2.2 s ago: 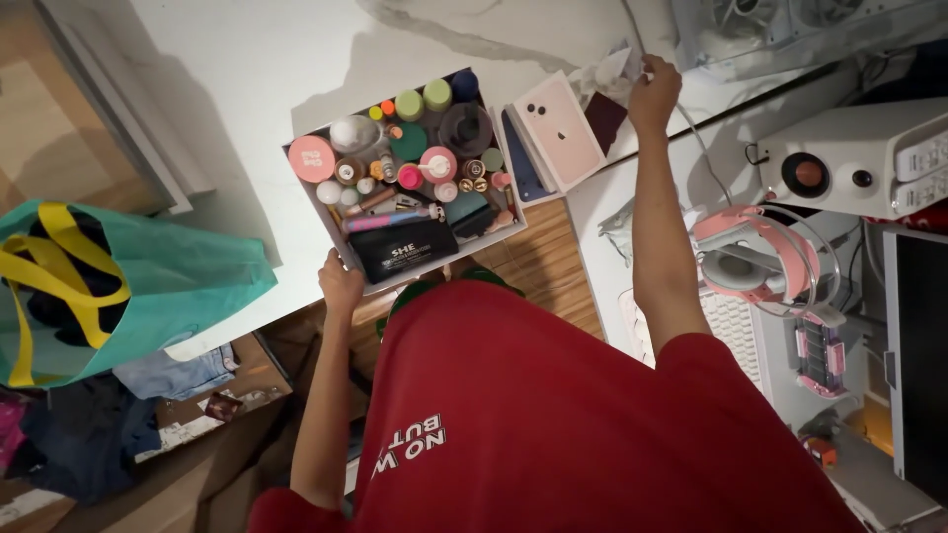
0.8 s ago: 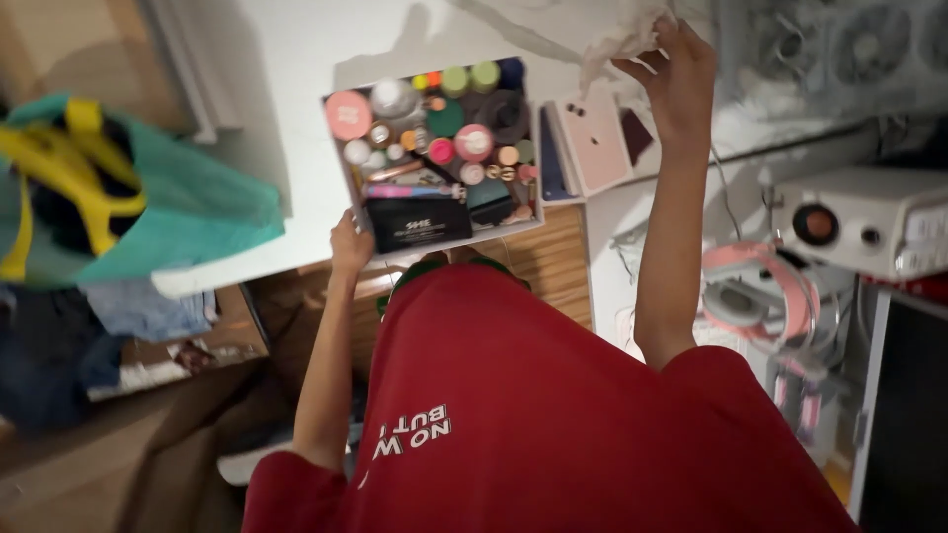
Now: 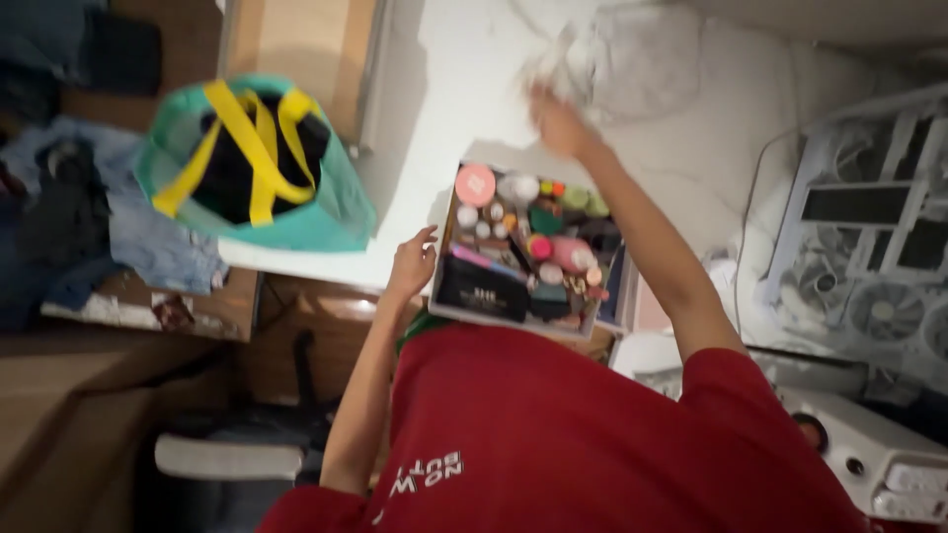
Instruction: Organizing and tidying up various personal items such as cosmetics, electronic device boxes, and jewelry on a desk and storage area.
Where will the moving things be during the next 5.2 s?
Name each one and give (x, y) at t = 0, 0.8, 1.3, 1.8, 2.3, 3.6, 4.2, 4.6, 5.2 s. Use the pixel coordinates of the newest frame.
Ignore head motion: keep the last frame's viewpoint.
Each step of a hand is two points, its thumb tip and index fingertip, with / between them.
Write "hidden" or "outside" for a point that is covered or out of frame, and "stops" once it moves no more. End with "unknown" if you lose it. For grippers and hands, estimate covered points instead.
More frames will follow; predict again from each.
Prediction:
white wipe: (551, 71) (576, 72) (464, 72) (442, 23) outside outside (630, 104) (722, 136) (580, 97)
left hand: (433, 247)/(436, 226) (425, 176)/(431, 161) (423, 166)/(429, 152) (416, 164)/(422, 148) (415, 165)/(418, 147) (416, 170)/(424, 153) (421, 171)/(428, 155) (427, 171)/(435, 161) (433, 207)/(437, 200)
right hand: (540, 117)/(533, 87) (529, 109)/(560, 68) (463, 127)/(472, 77) (436, 98)/(445, 43) (426, 56)/outside (489, 59)/(504, 9) (617, 161)/(621, 119) (661, 149)/(703, 136) (585, 129)/(569, 90)

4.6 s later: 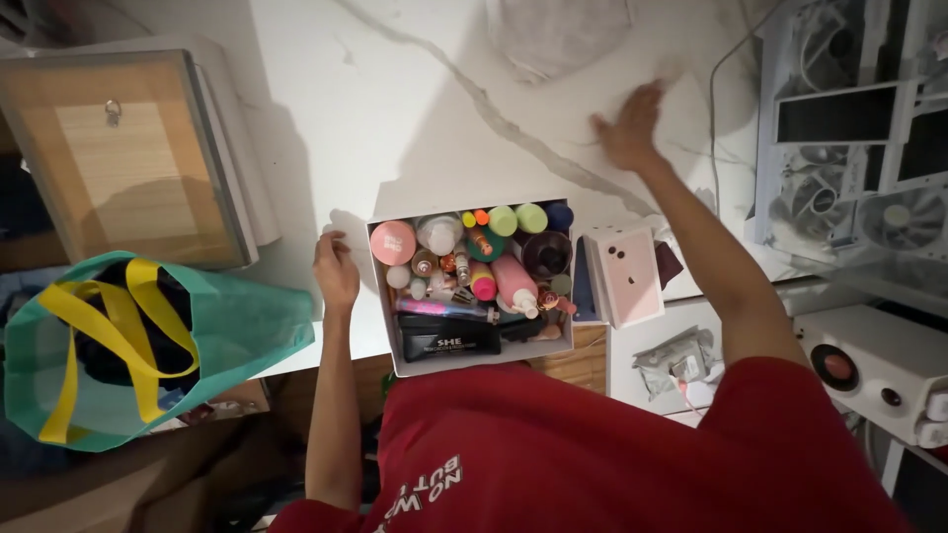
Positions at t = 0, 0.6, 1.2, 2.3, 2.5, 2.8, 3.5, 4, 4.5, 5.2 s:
white wipe: (659, 81) (477, 102) (294, 160) (289, 225) (296, 251) (329, 293) (386, 280) (746, 250) (692, 247) (692, 247)
left hand: (339, 249)/(343, 235) (363, 278)/(366, 266) (355, 318)/(364, 302) (359, 342)/(365, 322) (358, 350)/(365, 329) (353, 354)/(357, 335) (306, 396)/(320, 347) (346, 308)/(345, 287) (390, 323)/(382, 303) (378, 310)/(368, 298)
right hand: (592, 118)/(638, 84) (493, 138)/(458, 101) (328, 180)/(289, 170) (312, 244)/(269, 242) (311, 272)/(279, 276) (312, 305)/(289, 300) (394, 293)/(363, 275) (765, 262)/(764, 245) (650, 296)/(650, 280) (555, 275)/(561, 266)

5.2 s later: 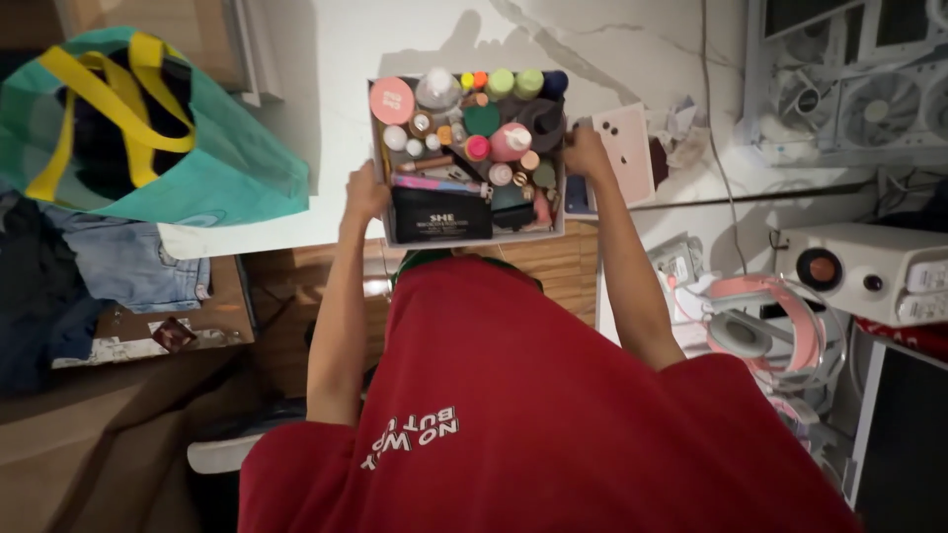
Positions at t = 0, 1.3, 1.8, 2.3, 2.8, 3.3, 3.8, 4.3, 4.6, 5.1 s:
open box of cosmetics: (470, 155) outside outside outside stops
stack of phone boxes: (619, 157) (619, 157) (619, 157) (619, 157) (619, 157) (599, 168) (592, 161) (557, 142) (546, 102) (493, 113)
left hand: (384, 184)/(375, 173) outside outside outside (574, 108)/(552, 93) (621, 155)/(558, 144) (608, 149)/(585, 149) (567, 147)/(547, 120) (523, 144)/(512, 66) (479, 156)/(455, 80)
right hand: (555, 153)/(561, 150) outside outside outside (676, 119)/(671, 116) (621, 179)/(630, 174) (602, 176)/(602, 170) (559, 166)/(591, 143) (515, 158)/(535, 121) (475, 156)/(512, 101)

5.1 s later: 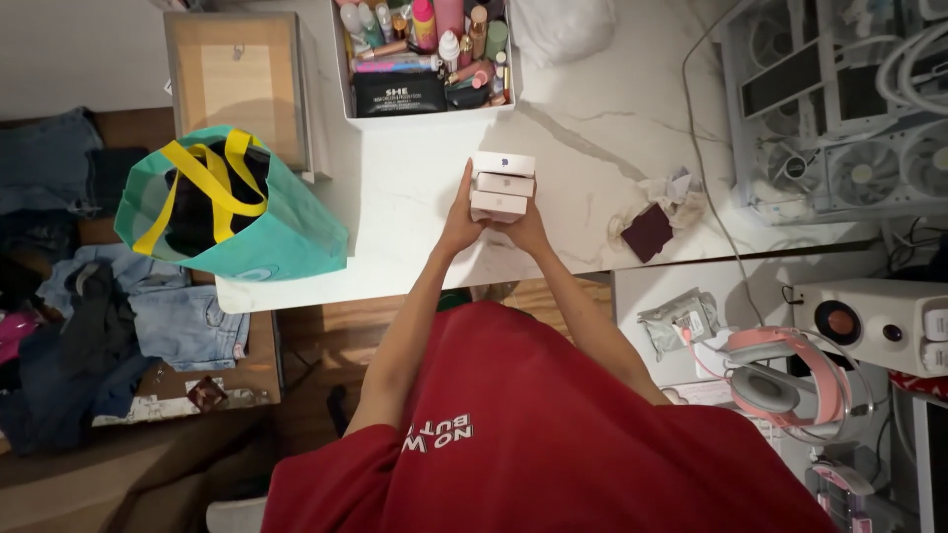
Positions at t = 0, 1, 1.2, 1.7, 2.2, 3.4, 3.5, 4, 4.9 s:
stack of phone boxes: (502, 185) (473, 138) (432, 105) (394, 76) (397, 76) (416, 101) stops
maroon wallet: (647, 232) (647, 232) (647, 232) (647, 232) (647, 232) (647, 232) (647, 232) (647, 232) (682, 246)
left hand: (491, 221)/(469, 160) (478, 185)/(454, 145) (441, 119)/(444, 110) (411, 75)/(415, 80) (407, 82)/(411, 94) (521, 174)/(514, 168) (548, 189)/(541, 180) (643, 243)/(637, 223) (551, 250)/(554, 239)
right hand: (487, 222)/(518, 175) (506, 180)/(504, 121) (471, 98)/(488, 64) (426, 55)/(425, 60) (433, 65)/(432, 61) (561, 135)/(576, 118) (600, 163)/(618, 146) (669, 267)/(699, 263) (640, 248)/(656, 244)

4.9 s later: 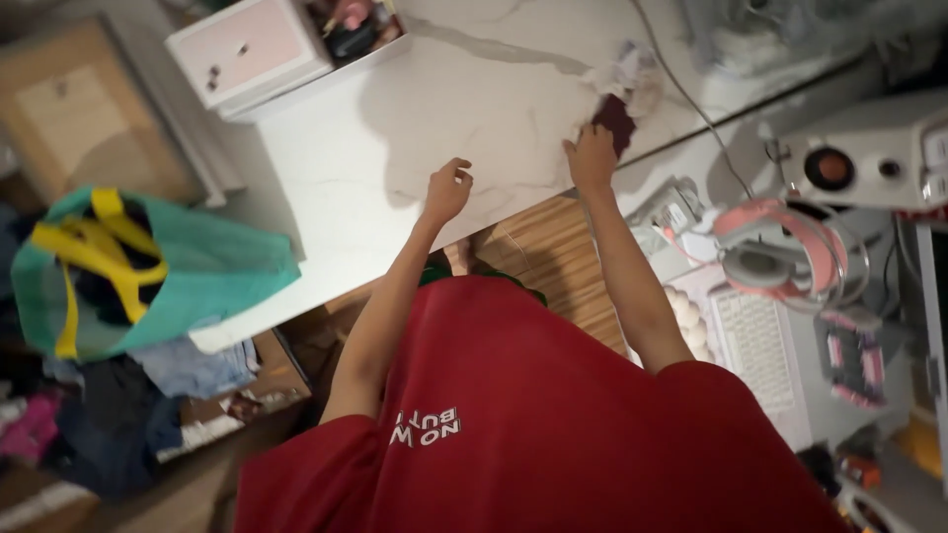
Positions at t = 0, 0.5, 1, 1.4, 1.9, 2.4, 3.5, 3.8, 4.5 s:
white wipe: (584, 124) (557, 136) (430, 168) (370, 191) (387, 177) hidden (333, 205) stops
teal bag with yellow handles: (133, 274) (133, 274) (133, 274) (133, 274) (133, 274) (156, 248) (443, 85) outside outside
left hand: (468, 178)/(469, 164) (489, 164)/(492, 144) (410, 176)/(409, 166) (293, 306)/(291, 294) (133, 378)/(97, 378) (121, 361)/outside (331, 158)/(301, 117) outside outside
right hand: (565, 142)/(581, 133) (581, 119)/(582, 112) (454, 152)/(447, 142) (365, 228)/(367, 184) (371, 225)/(374, 177) (262, 289)/(252, 220) (435, 186)/(441, 132) outside outside

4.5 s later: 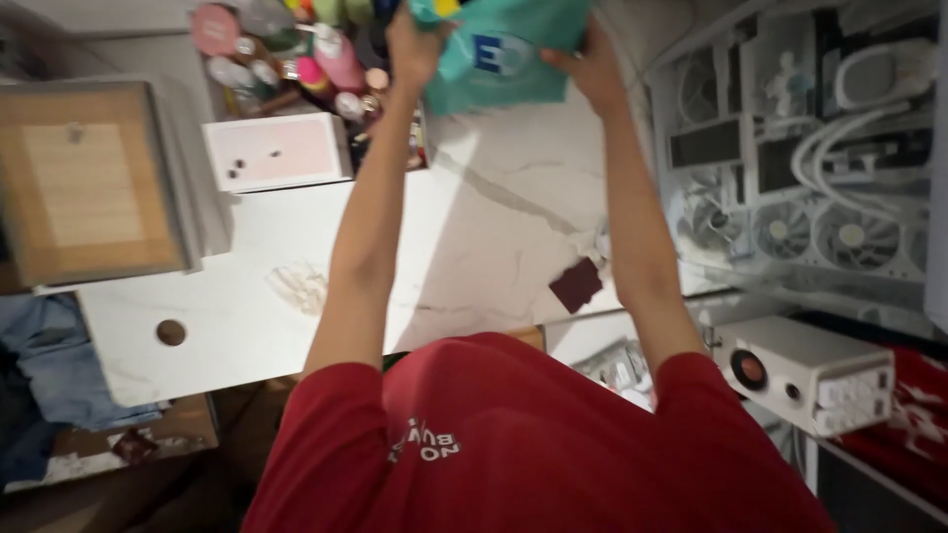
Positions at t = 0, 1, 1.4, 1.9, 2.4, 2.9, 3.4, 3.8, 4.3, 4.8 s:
teal bag with yellow handles: (501, 52) (495, 14) (485, 5) (428, 45) stops
wooden picture frame: (86, 181) (86, 181) (86, 181) (86, 181) (79, 181) (138, 165) (176, 133) (295, 151) (287, 177) (377, 216)
purple printed card package: hidden hidden hidden hidden hidden hidden outside (27, 196) (48, 188) (39, 199)
left hand: (454, 28)/(430, 4) (444, 25)/outside (418, 47)/(364, 12) (248, 244)/(229, 224) outside outside outside (11, 207)/outside (33, 178)/outside (68, 209)/outside
right hand: (540, 61)/(559, 9) (453, 124)/(445, 115) (496, 133)/(491, 117) (385, 197)/(372, 183) (138, 266)/(145, 236) (103, 249)/(127, 226) (155, 216)/(156, 203) (234, 268)/(242, 246) (230, 281)/(240, 262) (325, 319)/(337, 296)

